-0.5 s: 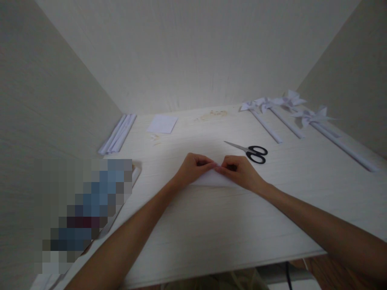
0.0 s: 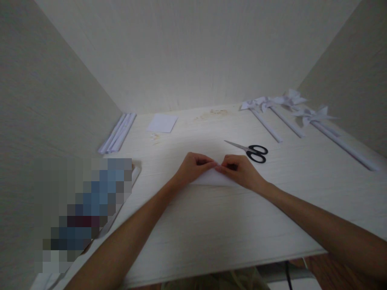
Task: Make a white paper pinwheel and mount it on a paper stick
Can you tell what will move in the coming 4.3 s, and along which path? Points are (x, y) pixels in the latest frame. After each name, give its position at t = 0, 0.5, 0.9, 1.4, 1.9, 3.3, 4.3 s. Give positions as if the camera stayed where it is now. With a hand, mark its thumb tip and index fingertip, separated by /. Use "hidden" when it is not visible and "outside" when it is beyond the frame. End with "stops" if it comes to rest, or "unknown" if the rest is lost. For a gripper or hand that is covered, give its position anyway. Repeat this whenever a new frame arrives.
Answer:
white square paper sheet: (215, 176) (215, 176) (215, 176) (215, 176) (219, 175) (220, 164) (219, 163)
left hand: (217, 164)/(217, 167) (217, 164)/(217, 167) (217, 165)/(218, 167) (218, 164)/(218, 166) (217, 165)/(214, 169) (222, 180)/(219, 168) (237, 188)/(227, 161)
right hand: (217, 167)/(223, 174) (217, 168)/(224, 174) (217, 168)/(225, 174) (217, 168)/(226, 174) (219, 166)/(228, 172) (214, 151)/(215, 154) (219, 154)/(214, 149)

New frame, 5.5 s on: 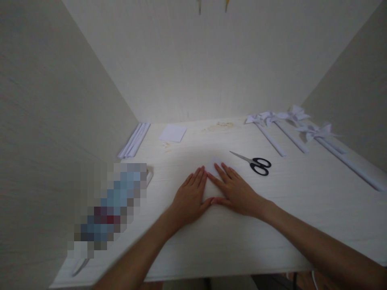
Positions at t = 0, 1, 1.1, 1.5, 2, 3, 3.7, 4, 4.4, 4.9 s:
left hand: (216, 199)/(207, 174) (214, 193)/(203, 170) (215, 191)/(208, 171) (223, 190)/(221, 173) (208, 192)/(208, 175) (212, 196)/(210, 177) (214, 196)/(209, 176) unknown
right hand: (211, 202)/(208, 173) (215, 197)/(221, 172) (216, 195)/(220, 172) (227, 189)/(220, 172) (221, 191)/(220, 172) (215, 192)/(214, 174) (237, 186)/(235, 173) (235, 189)/(242, 171) (206, 193)/(208, 176) (236, 187)/(244, 169)

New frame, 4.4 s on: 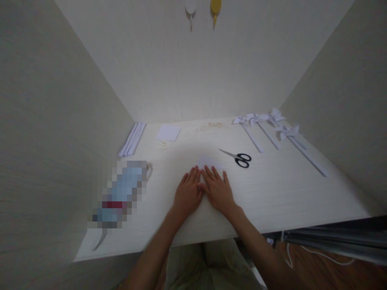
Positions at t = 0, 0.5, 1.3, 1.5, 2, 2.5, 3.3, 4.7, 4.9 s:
white square paper sheet: (207, 164) (209, 165) (208, 165) (205, 165) (203, 166) (205, 173) (205, 175) (206, 160) (201, 169)
right hand: (198, 184)/(200, 170) (222, 178)/(229, 164) (218, 183)/(213, 170) (217, 183)/(213, 170) (217, 183)/(214, 170) (218, 181)/(216, 174) (220, 179)/(222, 182) (221, 176)/(217, 175) (213, 183)/(206, 181)

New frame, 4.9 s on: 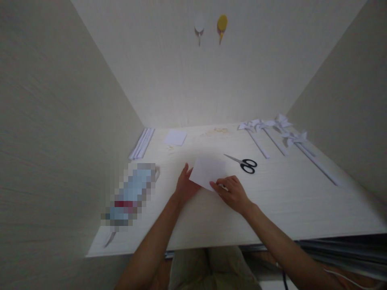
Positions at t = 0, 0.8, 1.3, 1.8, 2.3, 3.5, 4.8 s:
white square paper sheet: (207, 172) (205, 175) (207, 178) (209, 181) (210, 181) (213, 193) (214, 194)
left hand: (190, 163)/(204, 164) (200, 177)/(203, 164) (202, 181)/(204, 169) (205, 186)/(210, 174) (206, 191)/(213, 182) (214, 188)/(202, 193) (214, 184)/(212, 187)
right hand: (219, 187)/(211, 184) (220, 184)/(208, 182) (221, 185)/(209, 184) (219, 188)/(214, 188) (218, 184)/(219, 184) (216, 189)/(219, 185) (215, 186)/(220, 192)

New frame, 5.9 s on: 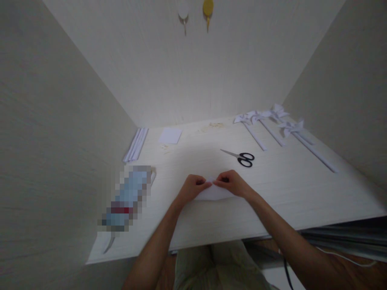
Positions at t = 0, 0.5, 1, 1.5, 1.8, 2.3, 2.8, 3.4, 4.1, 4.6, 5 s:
white square paper sheet: (213, 192) (213, 192) (213, 192) (213, 192) (213, 192) (213, 194) (212, 195) (209, 172) (206, 171) (208, 165) (202, 165)
left hand: (213, 183)/(203, 190) (212, 183)/(202, 191) (211, 182)/(208, 190) (211, 184)/(212, 186) (212, 183)/(212, 186) (211, 186)/(211, 182) (213, 186)/(211, 179) (205, 176)/(208, 170) unknown
right hand: (213, 183)/(218, 188) (213, 183)/(219, 189) (213, 183)/(220, 188) (213, 183)/(220, 189) (214, 183)/(220, 189) (213, 183)/(214, 184) (209, 181)/(210, 182) (205, 159)/(205, 161) (204, 159)/(206, 159) (213, 158)/(208, 158) (207, 169)/(205, 164)

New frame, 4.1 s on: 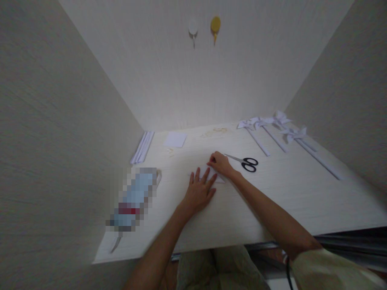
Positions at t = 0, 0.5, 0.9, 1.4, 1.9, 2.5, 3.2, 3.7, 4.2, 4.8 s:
white square paper sheet: (210, 175) (212, 169) (207, 169) (208, 167) (211, 168) (210, 169) (211, 168) (214, 168) (209, 169) (209, 169)
right hand: (208, 163)/(210, 163) (217, 161)/(212, 162) (211, 173)/(209, 167) (209, 176)/(207, 166) (217, 183)/(220, 168) (204, 186)/(205, 174) (222, 182)/(220, 171) (225, 182)/(220, 171) (225, 182)/(221, 171) (216, 183)/(215, 171)

